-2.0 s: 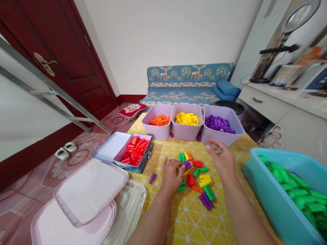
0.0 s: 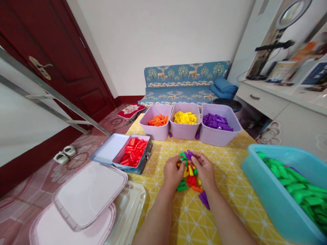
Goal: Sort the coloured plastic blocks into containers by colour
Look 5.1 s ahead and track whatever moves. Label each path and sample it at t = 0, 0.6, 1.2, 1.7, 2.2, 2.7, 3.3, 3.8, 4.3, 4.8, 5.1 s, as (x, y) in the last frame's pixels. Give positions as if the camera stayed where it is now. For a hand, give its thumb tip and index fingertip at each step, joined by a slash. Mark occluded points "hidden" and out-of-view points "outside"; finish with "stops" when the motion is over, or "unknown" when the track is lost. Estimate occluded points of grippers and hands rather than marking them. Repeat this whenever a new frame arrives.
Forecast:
bunch of green blocks: (183, 157) (183, 157) (183, 157) (186, 164) (186, 162) (189, 162) (190, 160) hidden hidden hidden hidden
bunch of red blocks: (200, 165) (200, 165) (200, 165) (200, 165) (200, 165) (200, 165) (200, 165) (200, 165) (201, 166) (187, 163) (182, 162)
left hand: (183, 162)/(183, 157) (185, 166)/(187, 164) (181, 164)/(184, 159) (186, 176)/(189, 161) (183, 164)/(183, 156) (177, 162)/(179, 159) (179, 166)/(182, 160) (184, 166)/(186, 168) (184, 171)/(188, 165) (179, 164)/(184, 159) (184, 162)/(184, 157)
right hand: (192, 156)/(192, 153) (193, 157)/(191, 153) (197, 162)/(187, 154) (195, 162)/(189, 158) (188, 162)/(184, 155) (200, 157)/(198, 155) (190, 160)/(187, 156) (245, 146)/(240, 143) (201, 168)/(196, 162) (188, 166)/(186, 159) (186, 165)/(185, 157)

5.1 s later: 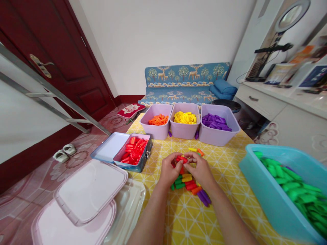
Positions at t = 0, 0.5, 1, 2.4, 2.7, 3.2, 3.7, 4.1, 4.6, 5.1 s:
bunch of red blocks: (181, 160) (174, 151) hidden hidden hidden hidden hidden hidden hidden hidden
bunch of red blocks: (191, 185) (191, 185) (191, 185) (191, 185) (191, 185) (192, 183) (179, 161) (176, 164) hidden hidden
left hand: (183, 161)/(183, 156) (170, 151)/(168, 147) (173, 166)/(174, 158) (176, 160)/(175, 154) (177, 165)/(180, 161) (193, 185)/(195, 184) (178, 159)/(180, 155) (176, 153)/(179, 157) (166, 153)/(163, 143) (178, 169)/(180, 151)
right hand: (186, 163)/(184, 156) (188, 158)/(188, 152) (183, 171)/(180, 161) (190, 167)/(188, 161) (190, 168)/(188, 166) (194, 167)/(193, 157) (184, 159)/(184, 159) (183, 161)/(182, 156) (194, 164)/(192, 157) (184, 168)/(177, 148)

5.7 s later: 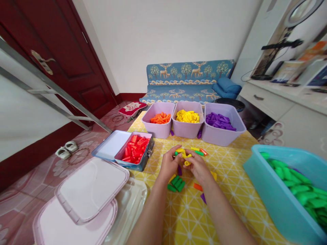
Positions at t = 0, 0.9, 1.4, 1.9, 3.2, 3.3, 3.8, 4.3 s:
bunch of yellow blocks: (184, 156) (201, 131) hidden hidden hidden hidden hidden hidden
yellow block: (195, 149) (195, 149) (192, 148) (214, 158) hidden hidden hidden hidden
bunch of yellow blocks: hidden (212, 177) (212, 177) (212, 177) (179, 175) (174, 175) (171, 172) hidden
green block: (176, 154) (170, 160) (171, 159) hidden hidden hidden hidden hidden
left hand: (181, 155)/(181, 146) (173, 158)/(174, 151) (174, 159)/(175, 152) (171, 160)/(174, 155) (169, 160)/(182, 160) (168, 161)/(180, 160) (168, 161)/(169, 164) unknown
right hand: (185, 157)/(184, 150) (198, 124)/(200, 123) (188, 139)/(186, 136) (205, 157)/(206, 156) (182, 182)/(174, 165) (182, 182)/(173, 164) (194, 179)/(193, 172) (186, 185)/(185, 183)

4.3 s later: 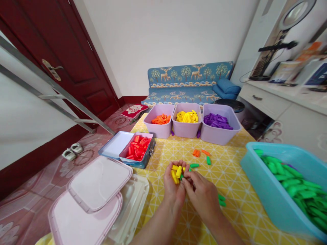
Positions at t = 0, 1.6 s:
right hand: (185, 179)/(184, 177) (207, 171)/(204, 171)

